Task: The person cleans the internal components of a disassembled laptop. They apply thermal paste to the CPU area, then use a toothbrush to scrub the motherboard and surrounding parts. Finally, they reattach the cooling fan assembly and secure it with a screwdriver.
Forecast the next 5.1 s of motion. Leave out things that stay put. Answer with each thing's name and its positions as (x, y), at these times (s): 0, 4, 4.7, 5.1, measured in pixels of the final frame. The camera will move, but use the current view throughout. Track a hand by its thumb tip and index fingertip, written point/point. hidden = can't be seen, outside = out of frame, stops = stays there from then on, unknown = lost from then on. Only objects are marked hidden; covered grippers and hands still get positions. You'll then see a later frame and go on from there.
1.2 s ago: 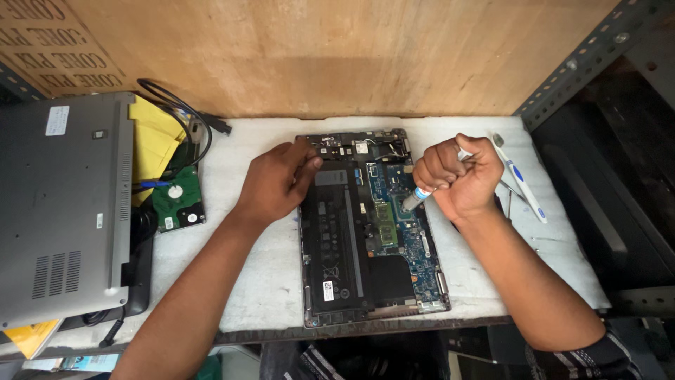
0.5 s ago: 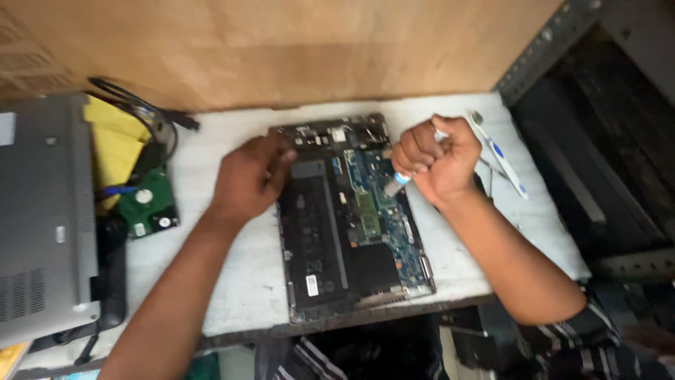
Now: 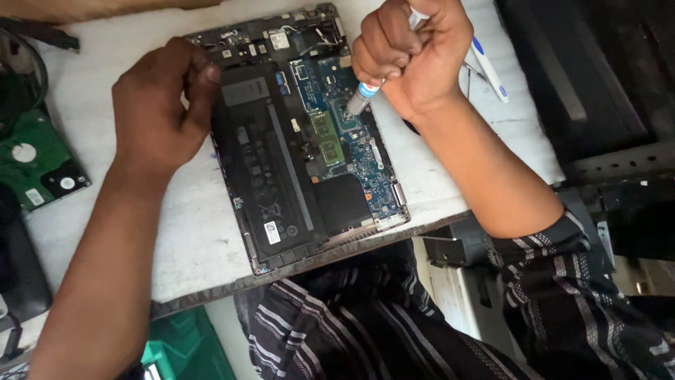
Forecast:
thermal paste syringe: (379, 73) (362, 48) (303, 59) (322, 65)
right hand: outside/(426, 58) outside/(365, 30) outside/(340, 37) outside/(360, 46)

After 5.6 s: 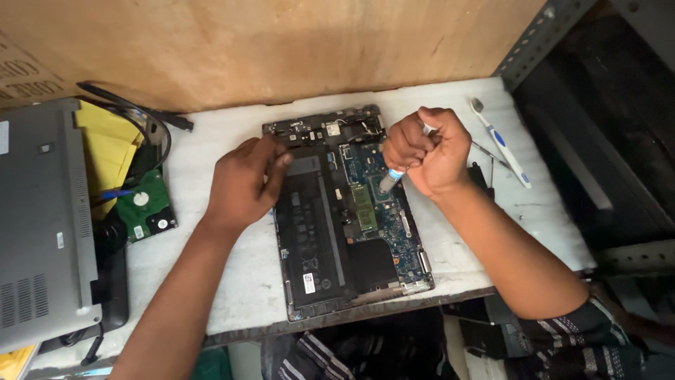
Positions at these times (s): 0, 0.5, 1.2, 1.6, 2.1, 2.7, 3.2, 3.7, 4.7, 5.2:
thermal paste syringe: (403, 164) (402, 164) (403, 164) (404, 159) (405, 161) (404, 161) (405, 157) (407, 155) stops
right hand: (430, 110)/(435, 148) (428, 111)/(436, 147) (428, 110)/(434, 147) (427, 109)/(434, 145) (429, 109)/(434, 147) (429, 109)/(435, 145) (433, 105)/(437, 141) (438, 99)/(442, 137) (447, 91)/(445, 127) (445, 93)/(443, 130)

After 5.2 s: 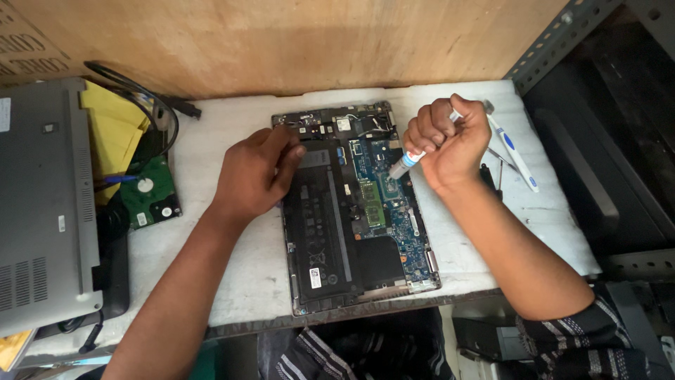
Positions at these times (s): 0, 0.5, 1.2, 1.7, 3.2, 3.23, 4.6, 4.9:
thermal paste syringe: (419, 151) (418, 152) (418, 152) (417, 149) (404, 148) (404, 148) (407, 146) (412, 143)
left hand: (297, 148)/(291, 146) (298, 148)/(291, 146) (297, 148)/(290, 146) (299, 149)/(292, 145) (298, 148)/(290, 147) (297, 148)/(290, 147) (300, 152)/(292, 144) (304, 165)/(304, 161)
right hand: (460, 97)/(455, 133) (460, 97)/(454, 135) (459, 96)/(455, 134) (455, 88)/(445, 131) (433, 93)/(410, 104) (432, 93)/(410, 104) (454, 87)/(418, 98) (465, 80)/(428, 96)

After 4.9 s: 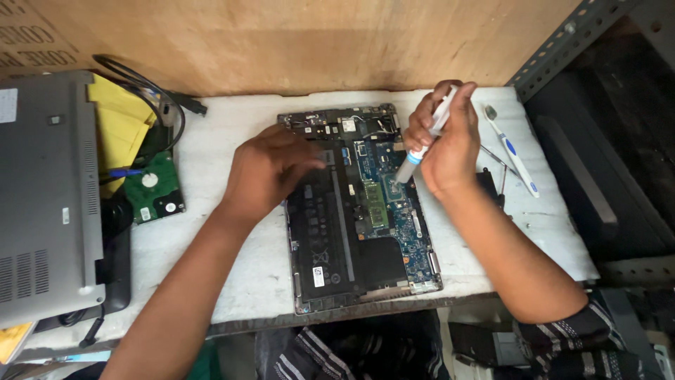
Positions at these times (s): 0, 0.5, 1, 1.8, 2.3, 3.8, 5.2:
thermal paste syringe: (422, 145) (430, 123) (413, 130) (410, 133) (392, 129) (366, 144) (360, 130)
small blue syringe cap: hidden (340, 159) (350, 165) (353, 169) (328, 145) (300, 138) (295, 132)
left hand: (314, 164)/(315, 159) (333, 163)/(338, 153) (344, 170)/(350, 160) (347, 175)/(353, 163) (327, 153)/(331, 142) (285, 141)/(291, 128) (289, 134)/(289, 127)
right hand: (478, 84)/(439, 99) (504, 79)/(468, 95) (489, 92)/(458, 107) (479, 94)/(455, 110) (413, 132)/(425, 114) (381, 164)/(401, 151) (373, 148)/(379, 111)

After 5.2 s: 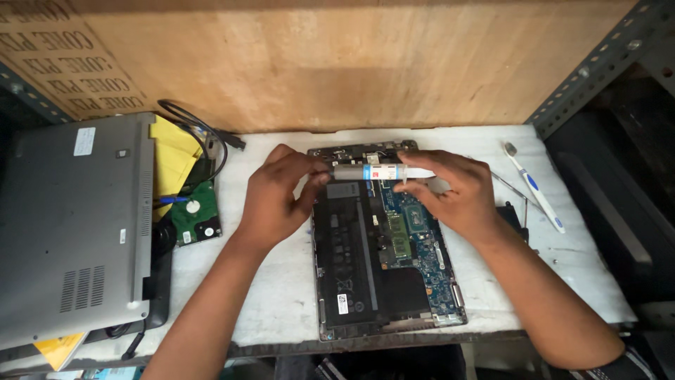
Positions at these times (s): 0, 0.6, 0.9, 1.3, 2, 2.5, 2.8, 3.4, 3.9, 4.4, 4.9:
thermal paste syringe: (388, 172) (384, 182) (373, 189) (348, 198) (228, 206) (239, 242) (243, 246) hidden hidden hidden hidden
white and blue toothbrush: (535, 187) (535, 187) (535, 187) (535, 187) (535, 187) (539, 187) (536, 187) (493, 162) (432, 220) (429, 249) (434, 246)
small blue syringe cap: (329, 172) (327, 181) (311, 185) (290, 190) (253, 152) (266, 212) hidden hidden hidden hidden hidden
left hand: (323, 174)/(324, 168) (318, 179)/(324, 170) (318, 178)/(321, 173) (322, 205)/(319, 182) (251, 173)/(238, 174) (265, 235)/(244, 221) (302, 212)/(285, 178) (328, 214)/(321, 173) (328, 215)/(320, 177) stops
right hand: (399, 187)/(405, 154) (396, 198)/(402, 169) (390, 197)/(394, 187) (385, 199)/(384, 185) (482, 155)/(499, 145) (530, 182)/(535, 173) (530, 192)/(541, 182) (492, 170)/(482, 158) (444, 225)/(433, 215) (434, 248)/(423, 240) (440, 249)/(434, 243)

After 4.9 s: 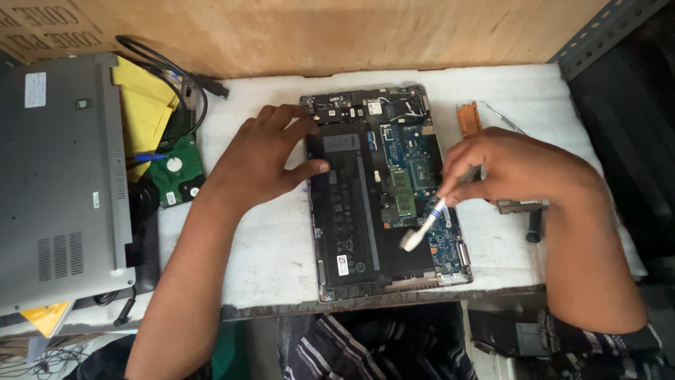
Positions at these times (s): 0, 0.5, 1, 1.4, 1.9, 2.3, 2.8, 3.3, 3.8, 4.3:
white and blue toothbrush: (442, 203) (484, 201) (478, 166) (484, 192) (478, 192) (489, 166) (493, 169) (476, 215) (472, 193) (466, 215)
right hand: (447, 206)/(441, 199) (481, 207)/(476, 197) (479, 177)/(477, 169) (483, 186)/(477, 177) (479, 207)/(472, 189) (489, 176)/(490, 165) (497, 173)/(491, 167) (481, 218)/(470, 208) (475, 194)/(464, 189) (471, 221)/(461, 211)

